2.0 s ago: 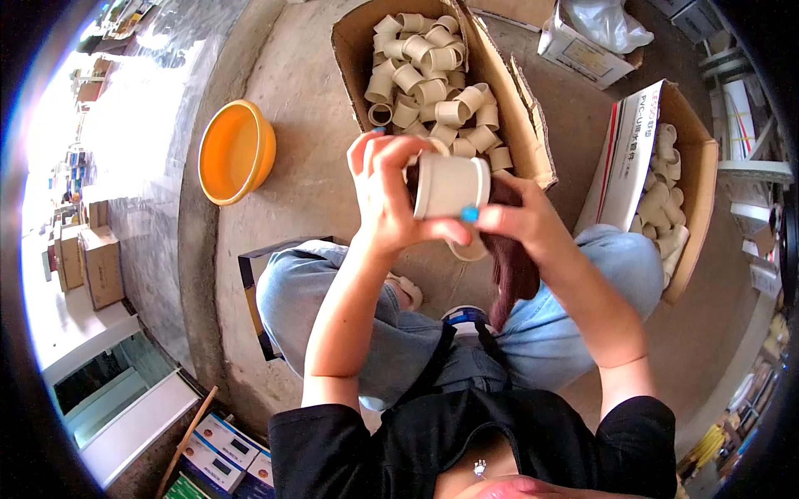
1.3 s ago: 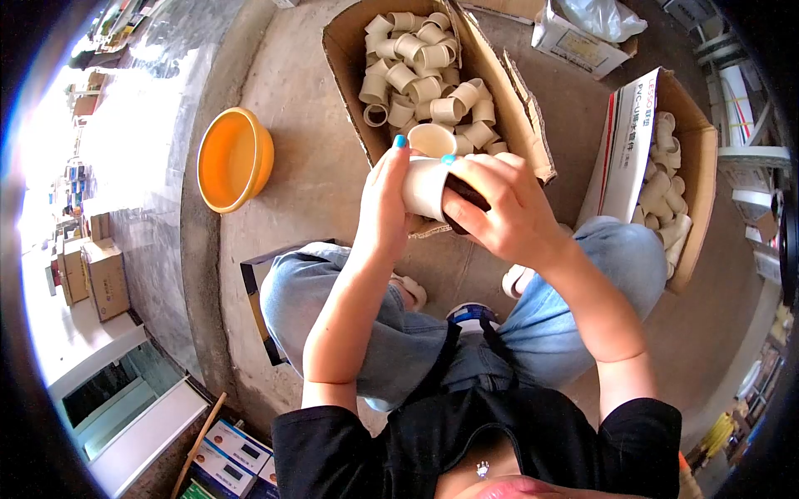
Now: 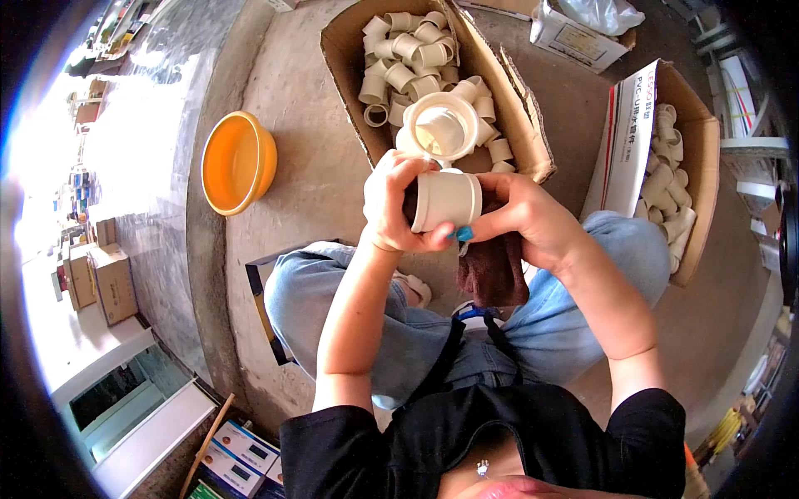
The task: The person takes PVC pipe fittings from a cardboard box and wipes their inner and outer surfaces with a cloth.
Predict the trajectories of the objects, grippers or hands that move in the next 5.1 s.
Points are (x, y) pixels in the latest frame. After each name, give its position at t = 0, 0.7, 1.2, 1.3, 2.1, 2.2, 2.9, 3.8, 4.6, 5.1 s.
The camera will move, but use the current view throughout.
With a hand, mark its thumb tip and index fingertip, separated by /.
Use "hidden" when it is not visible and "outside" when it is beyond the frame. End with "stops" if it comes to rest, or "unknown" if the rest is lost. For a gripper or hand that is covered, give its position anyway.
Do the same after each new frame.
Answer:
bunch of white PVC fittings strung together: (443, 185) (436, 161) (429, 177) (430, 177) (465, 164) (453, 166) (464, 190) (458, 173) (457, 168) (469, 185)
dark brown cloth: (492, 259) (467, 176) (478, 215) (488, 238) (511, 221) (502, 215) (527, 238) (507, 195) (502, 201) (519, 235)
left hand: (459, 220)/(420, 158) (377, 140)/(419, 148) (386, 183)/(421, 161) (401, 202)/(427, 162) (465, 208)/(428, 131) (455, 194)/(426, 141) (436, 198)/(461, 178) (455, 212)/(432, 138) (458, 210)/(431, 135) (438, 204)/(446, 151)
right hand: (470, 230)/(447, 202) (461, 195)/(449, 171) (462, 221)/(451, 185) (469, 226)/(455, 186) (505, 183)/(472, 152) (491, 189)/(473, 150) (516, 211)/(478, 172) (483, 209)/(477, 169) (468, 201)/(476, 150) (488, 217)/(466, 174)

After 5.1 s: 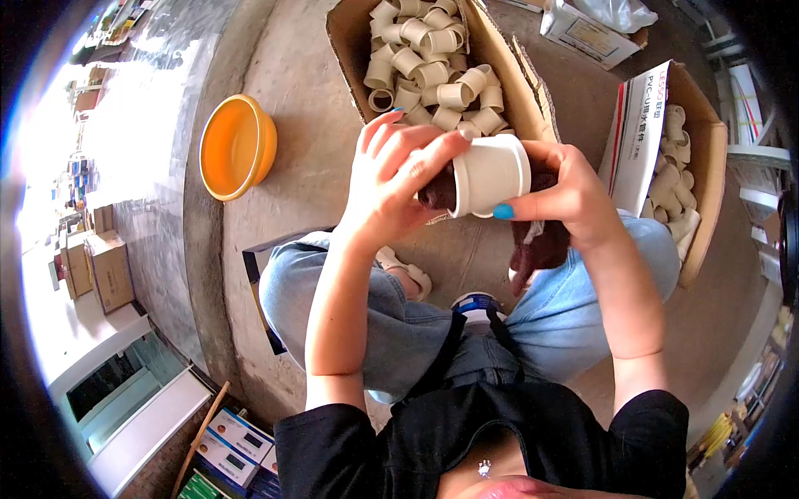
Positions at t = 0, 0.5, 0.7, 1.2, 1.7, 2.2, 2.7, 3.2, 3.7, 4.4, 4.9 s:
bunch of white PVC fittings strung together: (487, 175) (469, 159) (478, 169) (465, 158) (487, 173) (477, 160) (474, 166) (475, 164) (481, 163) (478, 163) (469, 163)
dark brown cloth: (539, 231) (516, 191) (525, 227) (518, 193) (527, 230) (523, 185) (521, 223) (525, 218) stops
left hand: (451, 193)/(465, 137) (469, 206)/(449, 125) (455, 192)/(469, 145) (469, 211)/(445, 116) (466, 196)/(483, 168) (473, 191)/(454, 129) (466, 202)/(433, 107) (456, 189)/(463, 128) (454, 187)/(469, 139) (457, 187)/(462, 126) (463, 190)/(455, 136)
right hand: (508, 210)/(484, 163) (489, 192)/(493, 150) (490, 210)/(478, 157) (490, 194)/(490, 147) (501, 204)/(480, 160) (493, 197)/(490, 145) (498, 204)/(484, 152) (509, 194)/(489, 151) (507, 185)/(493, 145) stops

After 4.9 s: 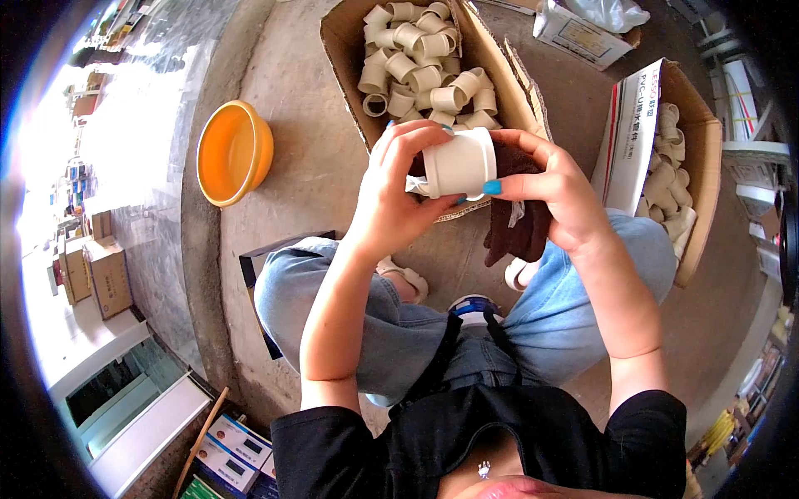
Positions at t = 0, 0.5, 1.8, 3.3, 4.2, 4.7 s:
bunch of white PVC fittings strung together: (458, 163) (400, 138) (423, 143) (424, 147) (464, 180) (451, 166)
dark brown cloth: (517, 212) (526, 152) (510, 149) (509, 114) (502, 209) (482, 162)
left hand: (454, 190)/(443, 136) (383, 155)/(345, 96) (358, 151)/(359, 101) (387, 145)/(397, 143) (464, 197)/(462, 193) (462, 195)/(459, 193)
right hand: (501, 185)/(481, 142) (550, 116)/(522, 114) (472, 190)/(488, 131) (531, 132)/(539, 82) (483, 132)/(474, 142) (472, 157)/(474, 128)

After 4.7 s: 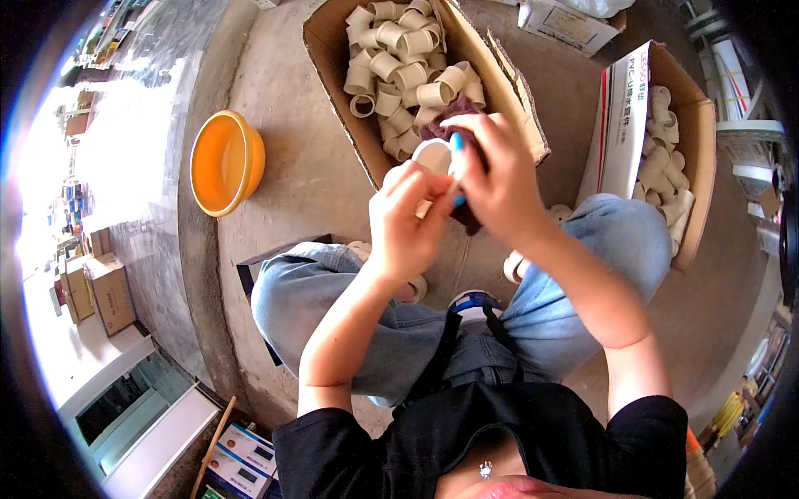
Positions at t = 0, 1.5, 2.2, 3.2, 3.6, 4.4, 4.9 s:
bunch of white PVC fittings strung together: (433, 162) (437, 171) (432, 174) (441, 164) (431, 156) (442, 170) (458, 203)
dark brown cloth: (464, 156) (472, 198) (468, 161) (482, 191) (465, 146) (471, 197) (505, 227)
left hand: (447, 191)/(443, 189) (443, 199)/(440, 149) (440, 196)/(430, 134) (450, 187)/(420, 121) (432, 181)/(426, 149) (448, 185)/(431, 157) (479, 236)/(463, 198)
right hand: (454, 151)/(454, 121) (457, 137)/(453, 117) (439, 148)/(461, 106) (450, 164)/(455, 107) (443, 187)/(455, 116) (459, 148)/(462, 123) (465, 141)/(440, 157)

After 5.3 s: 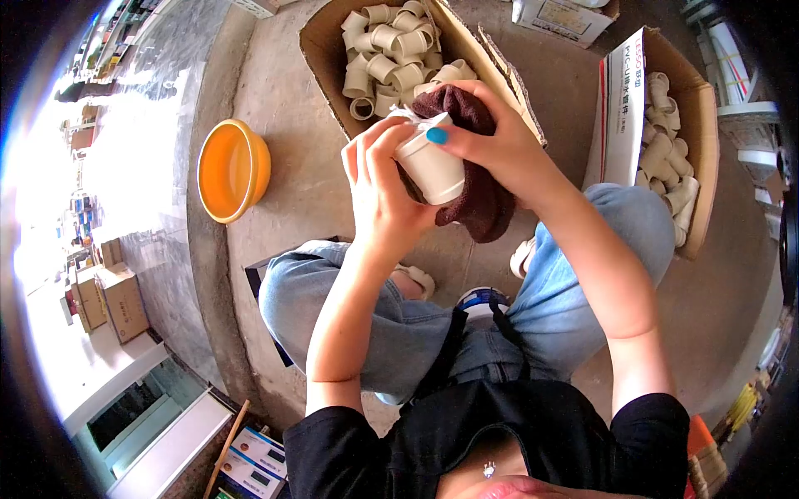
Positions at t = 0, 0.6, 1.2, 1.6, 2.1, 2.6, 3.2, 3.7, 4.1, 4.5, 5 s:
bunch of white PVC fittings strung together: (431, 160) (409, 154) (389, 149) (428, 186) (415, 138) (423, 182) (421, 160) (416, 177) (431, 149) (445, 114) (395, 156)
dark brown cloth: (478, 175) (436, 138) (421, 138) (473, 181) (450, 134) (471, 192) (442, 148) (464, 201) (464, 133) (453, 138) (440, 179)
left hand: (441, 175)/(407, 128) (444, 176)/(422, 146) (431, 177)/(405, 152) (460, 203)/(408, 159) (423, 170)/(403, 130) (432, 181)/(406, 159) (432, 172)/(414, 147) (425, 174)/(397, 159) (445, 173)/(417, 108) (423, 146)/(426, 128) (311, 147)/(372, 134)
right hand: (432, 135)/(439, 96) (429, 181)/(422, 138) (429, 190)/(401, 138) (441, 174)/(419, 116) (426, 161)/(441, 99) (436, 171)/(424, 125) (424, 177)/(442, 119) (442, 137)/(419, 127) (438, 140)/(453, 95) (430, 155)/(462, 105) (429, 131)/(423, 100)

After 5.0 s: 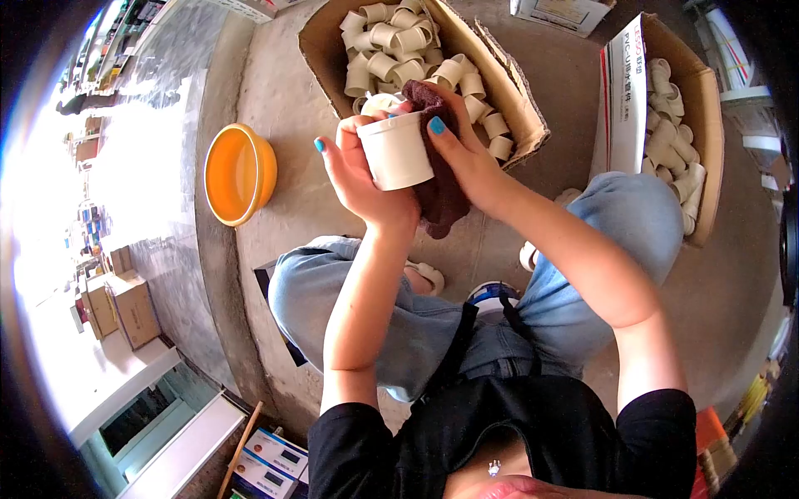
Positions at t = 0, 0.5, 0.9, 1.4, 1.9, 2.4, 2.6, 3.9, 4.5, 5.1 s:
bunch of white PVC fittings strung together: (395, 147) (393, 112) (425, 150) (420, 112) (427, 156) (407, 154) (426, 152) (397, 161) (409, 153) (387, 164)
dark brown cloth: (441, 168) (432, 139) (464, 177) (455, 130) (465, 181) (453, 139) (471, 151) (446, 177) (442, 187) (441, 159)
left hand: (311, 141)/(370, 126) (400, 130)/(401, 122) (392, 135)/(413, 129) (430, 115)/(410, 97) (375, 170)/(412, 126) (326, 140)/(393, 116) (351, 123)/(404, 104) (342, 125)/(380, 127) (392, 141)/(382, 150) (350, 160)/(336, 125)
right hand: (427, 121)/(421, 92) (421, 156)/(420, 106) (461, 98)/(433, 105) (439, 123)/(458, 84) (465, 102)/(439, 107) (427, 154)/(435, 104) (444, 118)/(453, 112) (438, 168)/(433, 129) (423, 154)/(421, 143) (447, 176)/(430, 124)

